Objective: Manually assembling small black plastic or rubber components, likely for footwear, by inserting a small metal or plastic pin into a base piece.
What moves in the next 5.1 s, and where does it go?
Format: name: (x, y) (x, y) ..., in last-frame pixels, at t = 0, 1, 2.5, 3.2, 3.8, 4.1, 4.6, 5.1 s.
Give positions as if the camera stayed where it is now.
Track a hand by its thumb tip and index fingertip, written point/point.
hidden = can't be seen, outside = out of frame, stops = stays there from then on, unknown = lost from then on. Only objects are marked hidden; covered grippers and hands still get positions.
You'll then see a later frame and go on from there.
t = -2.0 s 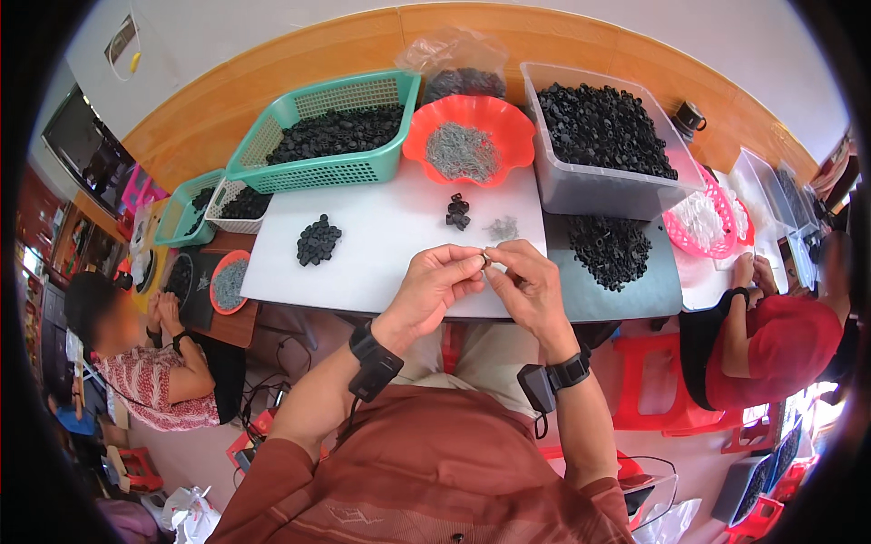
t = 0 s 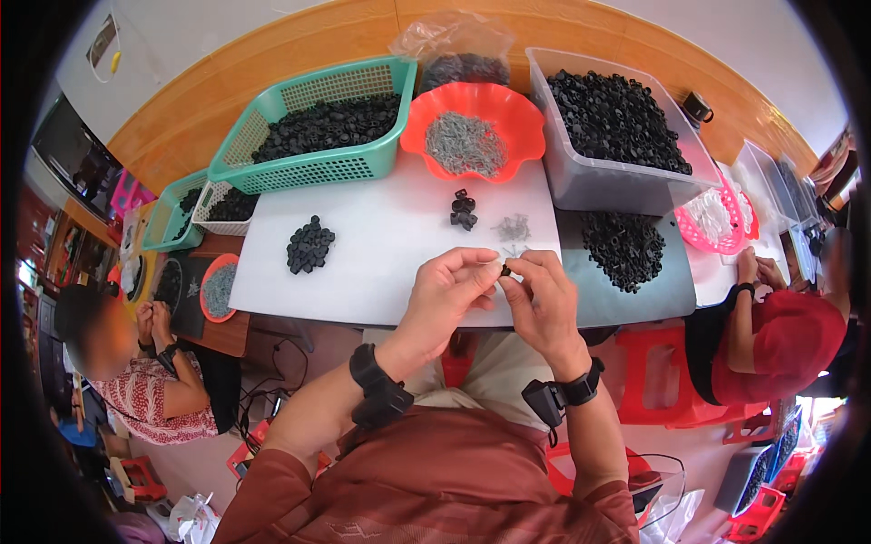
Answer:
small black plastic insert: (505, 271) (511, 265) (475, 272) (476, 277) stops
black plastic base frame: hidden (457, 220) (464, 266) (469, 273) (472, 274) stops
left hand: (491, 267)/(495, 257) (451, 229)/(451, 213) (447, 265)/(462, 252) (455, 274)/(469, 259) (457, 277)/(469, 267) (457, 279)/(468, 267) (461, 283)/(473, 269) (462, 285)/(474, 270)
right hand: (502, 280)/(509, 263) (508, 275)/(516, 259) (475, 283)/(480, 264) (476, 288)/(478, 268) (478, 285)/(480, 265) (480, 287)/(481, 268) stops

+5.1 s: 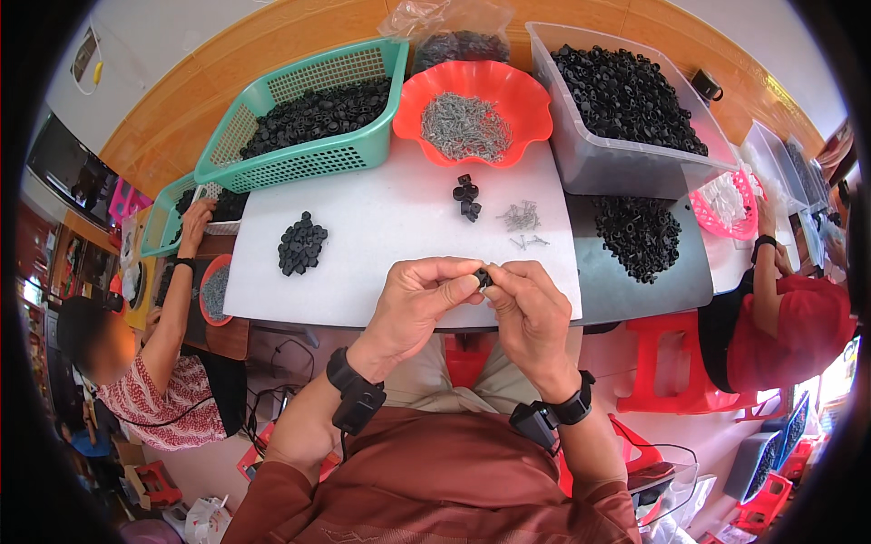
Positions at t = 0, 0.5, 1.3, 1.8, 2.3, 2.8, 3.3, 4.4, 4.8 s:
small black plastic insert: (485, 279) (485, 283) (492, 290) (503, 298) (419, 201) hidden hidden hidden hidden
black plastic base frame: (480, 276) (481, 281) (490, 288) (501, 297) (417, 201) hidden hidden hidden hidden
small black plastic insert: hidden hidden hidden hidden hidden (471, 213) (471, 213) (473, 246) (473, 259)
left hand: (467, 283)/(479, 265) (469, 285)/(480, 271) (481, 292)/(483, 281) (492, 297)/(488, 279) (416, 210)/(410, 201) (426, 195)/(422, 174) (466, 223)/(470, 206) (472, 262)/(479, 250) (478, 266)/(480, 253)
right hand: (487, 289)/(490, 269) (484, 291)/(491, 274) (487, 301)/(492, 271) (495, 306)/(495, 285) (490, 301)/(498, 261) (493, 290)/(493, 266) (492, 288)/(491, 266) (526, 251)/(521, 231) (527, 247)/(523, 229)

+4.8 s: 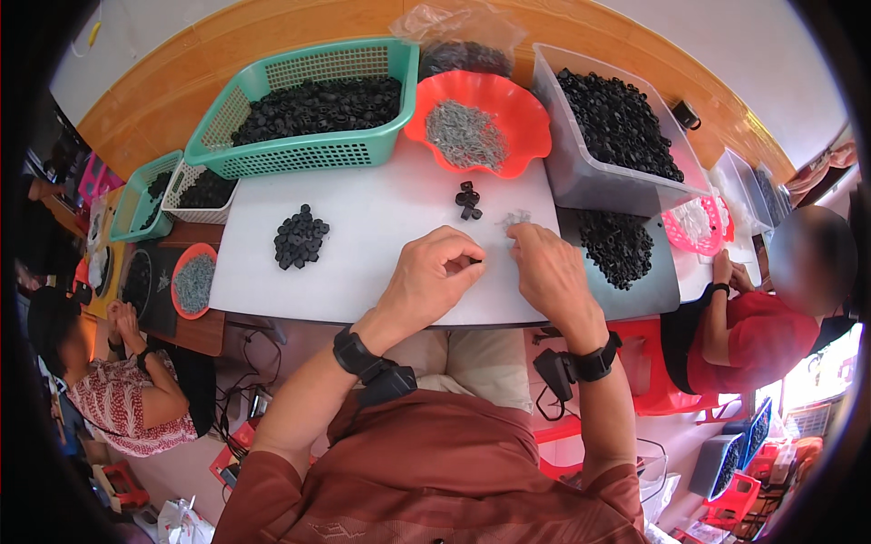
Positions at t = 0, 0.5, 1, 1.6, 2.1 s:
small black plastic insert: (475, 261) (486, 273) (500, 287) (502, 289) (507, 291)
small metal pin: hidden (505, 270) (507, 281) (507, 286) (509, 295)
left hand: (477, 269)/(480, 257) (495, 274)/(499, 268) (491, 275)/(500, 277) (486, 278)/(499, 275) (491, 286)/(503, 280)
right hand: (520, 253)/(518, 236) (514, 280)/(516, 266) (513, 283)/(516, 273) (511, 293)/(519, 288) (517, 299)/(521, 291)

